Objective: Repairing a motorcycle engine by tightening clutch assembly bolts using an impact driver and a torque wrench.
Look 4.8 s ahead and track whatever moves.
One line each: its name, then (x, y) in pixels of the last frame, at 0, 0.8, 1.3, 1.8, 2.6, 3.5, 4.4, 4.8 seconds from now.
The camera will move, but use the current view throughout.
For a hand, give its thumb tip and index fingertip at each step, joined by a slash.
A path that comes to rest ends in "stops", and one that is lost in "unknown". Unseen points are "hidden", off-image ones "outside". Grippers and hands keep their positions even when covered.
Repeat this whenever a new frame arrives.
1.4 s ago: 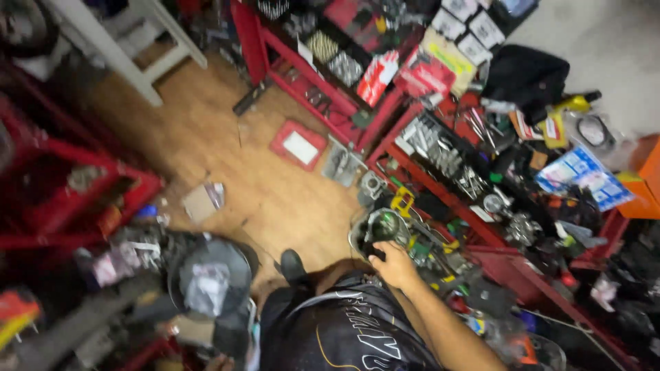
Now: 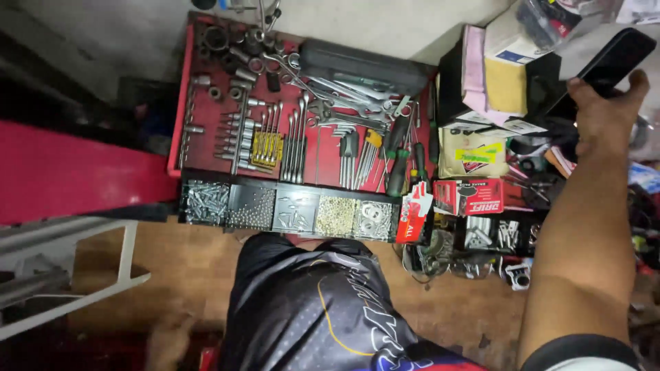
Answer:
short red-handled screwdriver: hidden hidden hidden hidden hidden hidden (388, 304) outside
left hand: (191, 316)/(192, 310) (172, 276)/(173, 275) (188, 246)/(190, 252) (188, 264)/(187, 264) (168, 250)/(166, 250) (166, 250)/(167, 248) (336, 265)/(342, 260) unknown
right hand: (572, 78)/(632, 68) (532, 116)/(549, 113) (403, 175)/(410, 174) (402, 181)/(412, 176) (418, 163)/(418, 154) (408, 148)/(418, 143) (384, 321)/(387, 306) outside

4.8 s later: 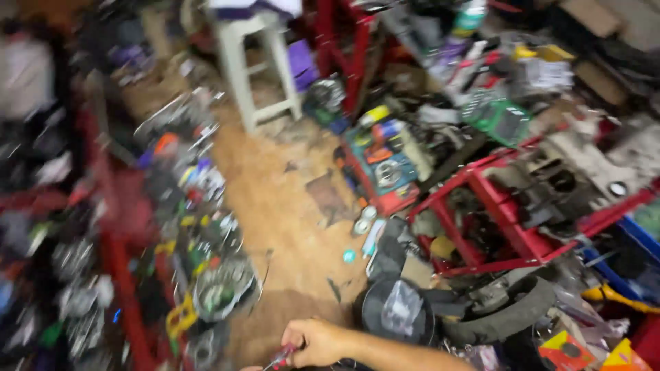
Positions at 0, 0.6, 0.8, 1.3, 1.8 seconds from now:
short red-handled screwdriver: (280, 358) (303, 155) (322, 93) (376, 31) outside
right hand: (292, 363)/(285, 349) (308, 151)/(310, 144) (323, 96)/(328, 90) (371, 37)/(379, 36) outside

